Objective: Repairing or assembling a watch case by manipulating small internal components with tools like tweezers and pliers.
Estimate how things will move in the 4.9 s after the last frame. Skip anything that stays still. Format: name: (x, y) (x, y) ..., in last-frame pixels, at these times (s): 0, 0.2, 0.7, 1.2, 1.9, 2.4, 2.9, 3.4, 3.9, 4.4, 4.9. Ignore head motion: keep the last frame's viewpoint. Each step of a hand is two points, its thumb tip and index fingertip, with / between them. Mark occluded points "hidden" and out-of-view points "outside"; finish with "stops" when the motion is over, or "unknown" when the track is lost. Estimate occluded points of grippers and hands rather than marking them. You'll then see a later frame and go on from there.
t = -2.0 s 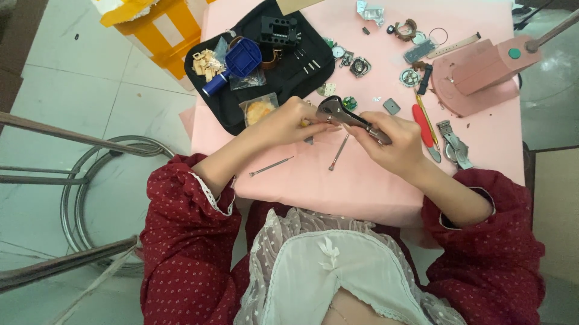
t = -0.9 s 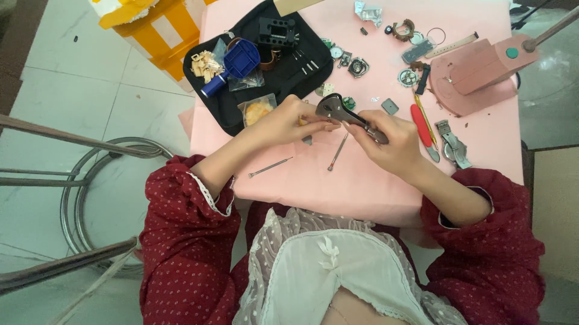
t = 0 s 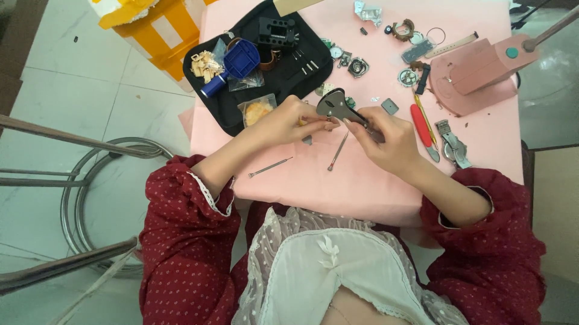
silver watch case opener wrench: (351, 116) (356, 117) (354, 117) (349, 122) (357, 120) (359, 119) (358, 119) (361, 113) (364, 114) (364, 113) (358, 112)
right hand: (348, 122)/(354, 117) (359, 120)/(359, 114) (354, 120)/(359, 114) (343, 124)/(349, 118) (354, 123)/(359, 116) (358, 120)/(361, 117) (355, 122)/(360, 117) (360, 118)/(365, 110) (364, 122)/(368, 111) (361, 119)/(363, 110) (357, 120)/(357, 113)

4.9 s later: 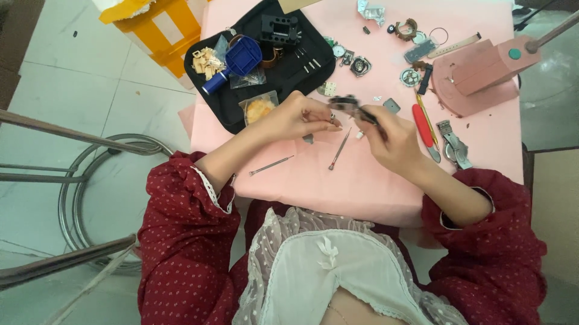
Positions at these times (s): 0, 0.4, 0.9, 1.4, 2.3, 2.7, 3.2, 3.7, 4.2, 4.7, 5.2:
silver watch case opener wrench: (360, 112) (354, 118) (359, 117) (360, 119) (338, 162) stops
left hand: (334, 129)/(337, 123) (332, 129)/(336, 123) (335, 129)/(339, 124) (334, 128)/(339, 124) (334, 127)/(337, 125) (335, 130)/(330, 130) (335, 129)/(328, 130) (336, 130)/(336, 127) stops
right hand: (359, 120)/(359, 113) (351, 125)/(353, 117) (357, 122)/(359, 115) (354, 122)/(358, 118) (334, 164)/(341, 154) (356, 294)/(334, 301) (346, 270)/(335, 272) outside/(415, 310) (386, 261)/(392, 259) (394, 269)/(396, 264) (391, 290)/(394, 277)

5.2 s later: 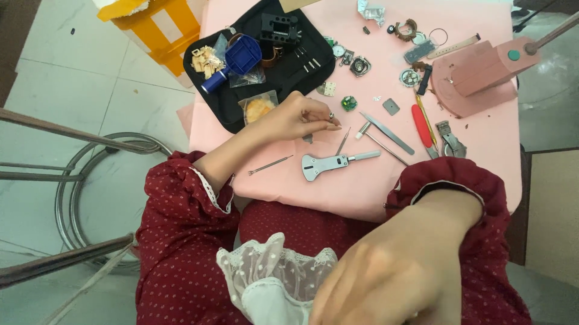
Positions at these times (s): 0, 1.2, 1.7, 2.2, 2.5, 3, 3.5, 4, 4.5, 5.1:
right hand: (389, 290)/(392, 276) (323, 313)/(339, 293) (334, 323)/(348, 300) (312, 314)/(330, 292) (311, 302)/(327, 284) (313, 307)/(328, 287) (333, 307)/(343, 288) (348, 272)/(354, 257) (325, 294)/(334, 278) (339, 302)/(344, 284)

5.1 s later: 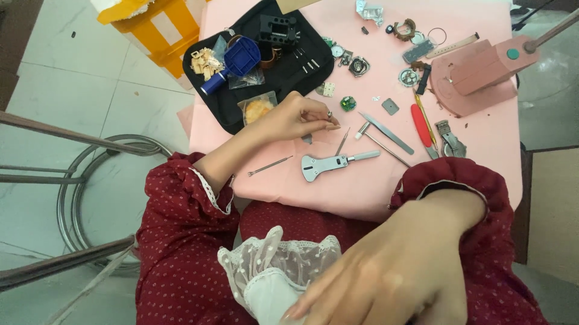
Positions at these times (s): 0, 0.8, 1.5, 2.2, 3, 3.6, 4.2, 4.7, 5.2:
right hand: (337, 302)/(342, 284) (337, 306)/(341, 290) (338, 307)/(338, 291) (337, 303)/(336, 288) (330, 297)/(328, 285) (332, 295)/(328, 284) (334, 289)/(327, 279) (331, 285)/(322, 275) (330, 282)/(320, 273)

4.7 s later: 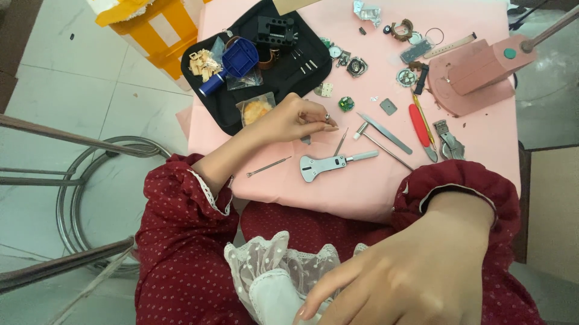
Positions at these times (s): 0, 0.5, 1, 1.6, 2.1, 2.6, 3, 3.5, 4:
thin precision screwdriver: (338, 147) (338, 147) (338, 147) (338, 147) (338, 147) (338, 147) (338, 147) (325, 146) (324, 149)
right hand: (329, 285)/(320, 275) (329, 282)/(318, 273) (330, 279)/(318, 270) (329, 273)/(316, 265) (328, 267)/(314, 260) (309, 223)/(300, 216) (342, 169)/(344, 151) (333, 170)/(329, 151) (330, 171)/(323, 156)

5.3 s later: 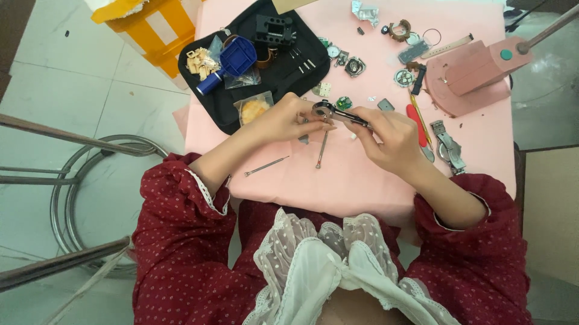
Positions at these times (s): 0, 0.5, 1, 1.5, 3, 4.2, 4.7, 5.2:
silver watch case opener wrench: (348, 116) (347, 117) (348, 118) (348, 120) (361, 101) (354, 108) (351, 108) (342, 117)
right hand: (350, 121)/(351, 112) (349, 123)/(350, 113) (347, 124)/(349, 113) (345, 126)/(348, 115) (364, 103)/(363, 102) (355, 111)/(360, 108) (350, 111)/(354, 106) (337, 121)/(336, 105)

